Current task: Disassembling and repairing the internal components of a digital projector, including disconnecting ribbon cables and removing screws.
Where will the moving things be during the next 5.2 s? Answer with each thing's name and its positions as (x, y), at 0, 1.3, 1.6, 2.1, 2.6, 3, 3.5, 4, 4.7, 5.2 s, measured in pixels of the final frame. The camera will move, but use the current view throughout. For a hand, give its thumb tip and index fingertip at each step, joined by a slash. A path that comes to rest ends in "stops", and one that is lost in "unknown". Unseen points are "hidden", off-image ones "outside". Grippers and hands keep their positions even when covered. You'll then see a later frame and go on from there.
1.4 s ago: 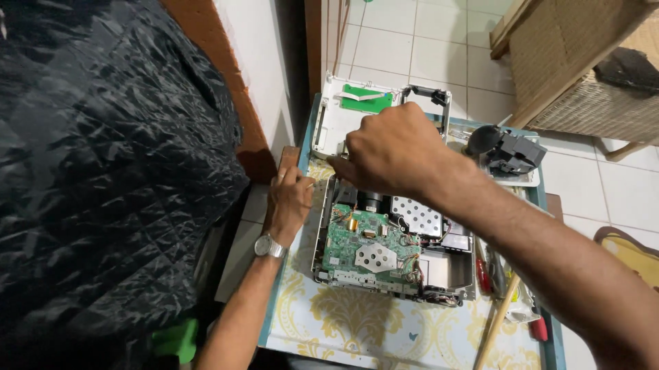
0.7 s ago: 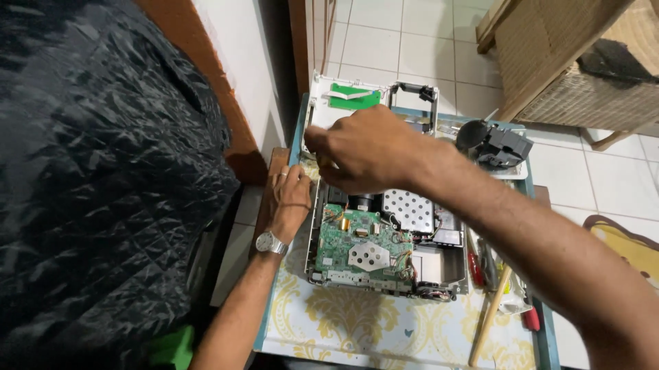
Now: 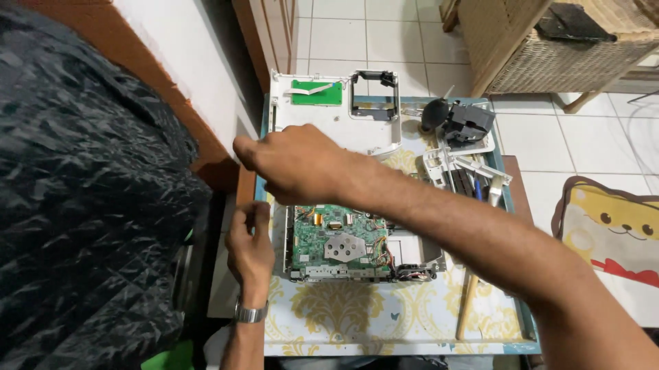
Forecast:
yellow-handled screwdriver: hidden (447, 186) (457, 183) (450, 170) (424, 182) (421, 181) (413, 199) (406, 188) (407, 190) (403, 204)
left hand: (264, 205)/(266, 209) (334, 229)/(331, 217) (345, 225)/(345, 212) (367, 215)/(372, 205) (377, 218)/(390, 211) (377, 221)/(390, 214) (373, 225)/(389, 215) (383, 222)/(388, 220) (371, 232)/(379, 227) (365, 234)/(378, 231)
right hand: (271, 181)/(260, 162) (458, 188)/(487, 153) (470, 193)/(500, 147) (449, 179)/(469, 135) (418, 195)/(422, 169) (417, 195)/(423, 169) (414, 217)/(419, 198) (389, 205)/(423, 187) (396, 197)/(451, 194) (408, 200)/(438, 183)

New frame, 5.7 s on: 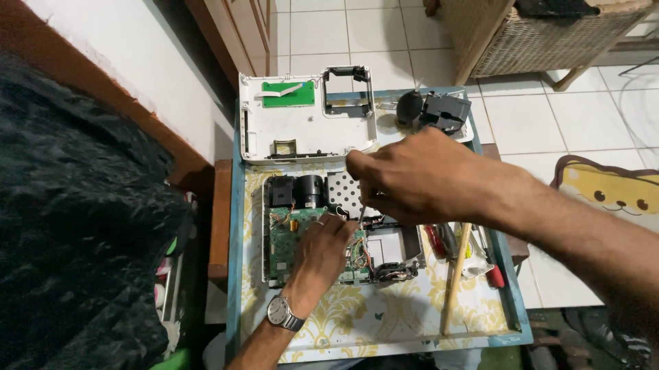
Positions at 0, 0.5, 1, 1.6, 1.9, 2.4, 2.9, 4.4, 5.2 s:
yellow-handled screwdriver: (364, 206) (368, 211) (371, 212) (368, 213) (365, 192) (449, 182) (442, 202) (424, 209) (423, 203)
left hand: (338, 238)/(354, 226) (370, 260)/(357, 223) (367, 261)/(361, 232) (364, 261)/(358, 237) (363, 261)/(356, 238) (363, 279)/(353, 260) (277, 256)/(252, 239) (282, 258)/(267, 238) (274, 257)/(265, 237)
right hand: (364, 194)/(376, 173) (369, 195)/(401, 178) (378, 179)/(395, 177) (377, 195)/(374, 178) (364, 186)/(381, 174) (458, 191)/(470, 167) (449, 233)/(447, 214) (431, 229)/(426, 220) (436, 225)/(434, 219)

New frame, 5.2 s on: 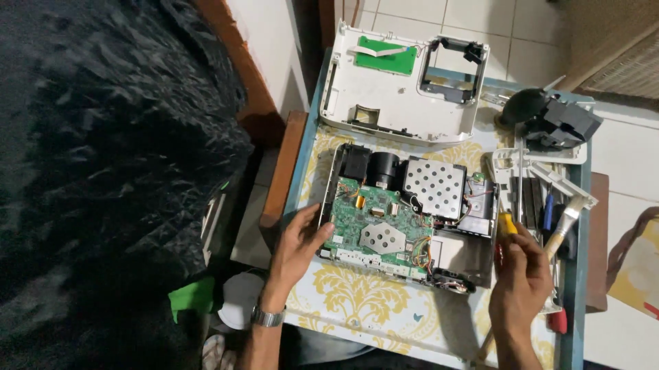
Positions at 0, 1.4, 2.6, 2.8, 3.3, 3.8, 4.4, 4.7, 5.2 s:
yellow-handled screwdriver: (506, 222) (563, 269) (462, 283) (489, 280) (479, 316) (456, 297) (432, 293) stops
left hand: (331, 231)/(324, 207) (337, 177)/(335, 168) (342, 240)/(346, 236) (353, 249)/(365, 243) (372, 287)/(374, 265) (368, 279)/(380, 256) (371, 278)/(376, 257) (353, 260)/(354, 243) (320, 135)/(323, 139)
right hand: (513, 250)/(512, 242) (598, 304)/(655, 302) (495, 321)/(547, 314) (525, 299)/(589, 292) (486, 345)/(524, 318) (452, 304)/(460, 287) (429, 305)/(445, 293) (435, 312)/(467, 289) (446, 320)/(442, 280)

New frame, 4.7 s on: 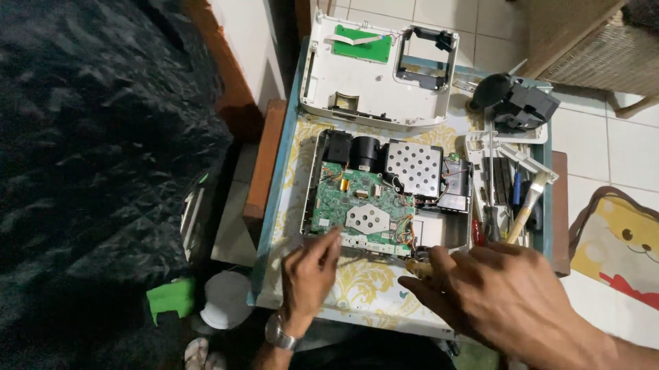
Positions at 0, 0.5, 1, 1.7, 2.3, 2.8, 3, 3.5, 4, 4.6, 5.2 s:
yellow-handled screwdriver: (416, 268) (414, 265) (419, 267) (422, 264) (418, 262) (408, 265) (414, 264) (439, 260) (435, 252) (397, 252) (337, 243)
left hand: (339, 244)/(340, 227) (299, 123)/(302, 127) (301, 115)/(306, 119) (297, 119)/(296, 124) (310, 209)/(316, 209) (304, 232)/(309, 233) (314, 239)/(314, 236) (325, 243)/(329, 240) (326, 242)/(329, 235) (314, 247)/(317, 242) (300, 256)/(318, 242)
right hand: (421, 284)/(450, 260) (432, 291)/(426, 253) (420, 293)/(428, 255) (437, 270)/(454, 236) (429, 264)/(457, 250) (421, 273)/(418, 248) (410, 271)/(432, 259) (460, 279)/(490, 251) (455, 270)/(484, 244) (423, 288)/(423, 250) (337, 257)/(342, 237)

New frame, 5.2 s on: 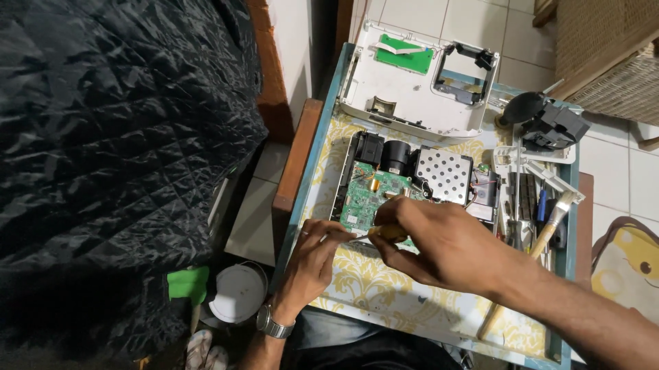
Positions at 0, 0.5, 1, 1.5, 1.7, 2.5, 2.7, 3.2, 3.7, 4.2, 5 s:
yellow-handled screwdriver: (385, 233) (368, 245) (365, 246) hidden hidden hidden (373, 253) hidden hidden hidden hidden
left hand: (334, 249)/(354, 237) (335, 247)/(354, 235) (336, 249)/(354, 235) (363, 259)/(354, 241) (349, 243)/(352, 238) (328, 153)/(331, 147) (341, 141)/(341, 137) (341, 133)/(348, 135) (336, 126)/(337, 124) (323, 175)/(318, 168) (331, 209)/(327, 199)
right hand: (382, 248)/(392, 228) (370, 254)/(376, 244) (371, 254)/(374, 243) (346, 271)/(376, 237) (357, 256)/(375, 235) (372, 278)/(384, 238) (367, 267)/(402, 244) (360, 245)/(375, 236) (370, 256)/(365, 238) (374, 240)/(394, 244) (351, 242)/(374, 245)

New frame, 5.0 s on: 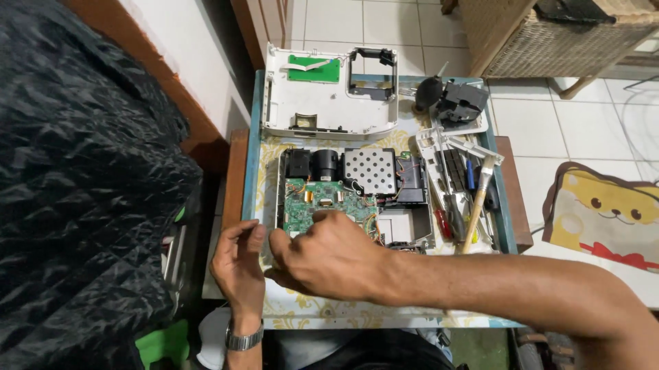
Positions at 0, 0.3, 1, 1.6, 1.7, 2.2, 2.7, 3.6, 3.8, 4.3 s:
yellow-handled screwdriver: hidden (351, 244) (460, 212) (465, 219) (467, 217) (468, 238) (441, 249) (428, 255) (426, 259) (425, 262)
left hand: (262, 232)/(257, 224) (276, 248)/(272, 238) (340, 246)/(342, 236) (350, 249)/(355, 239) (360, 257)/(362, 244) (398, 266)/(404, 253) (392, 266)/(406, 253) (390, 267)/(405, 255) stops
right hand: (278, 259)/(299, 256) (344, 264)/(360, 242) (481, 213)/(504, 187) (497, 241)/(504, 207) (496, 237)/(507, 203) (459, 251)/(491, 214) (429, 254)/(448, 238) (418, 260)/(431, 249) (417, 262)/(430, 253) (416, 264)/(430, 258)

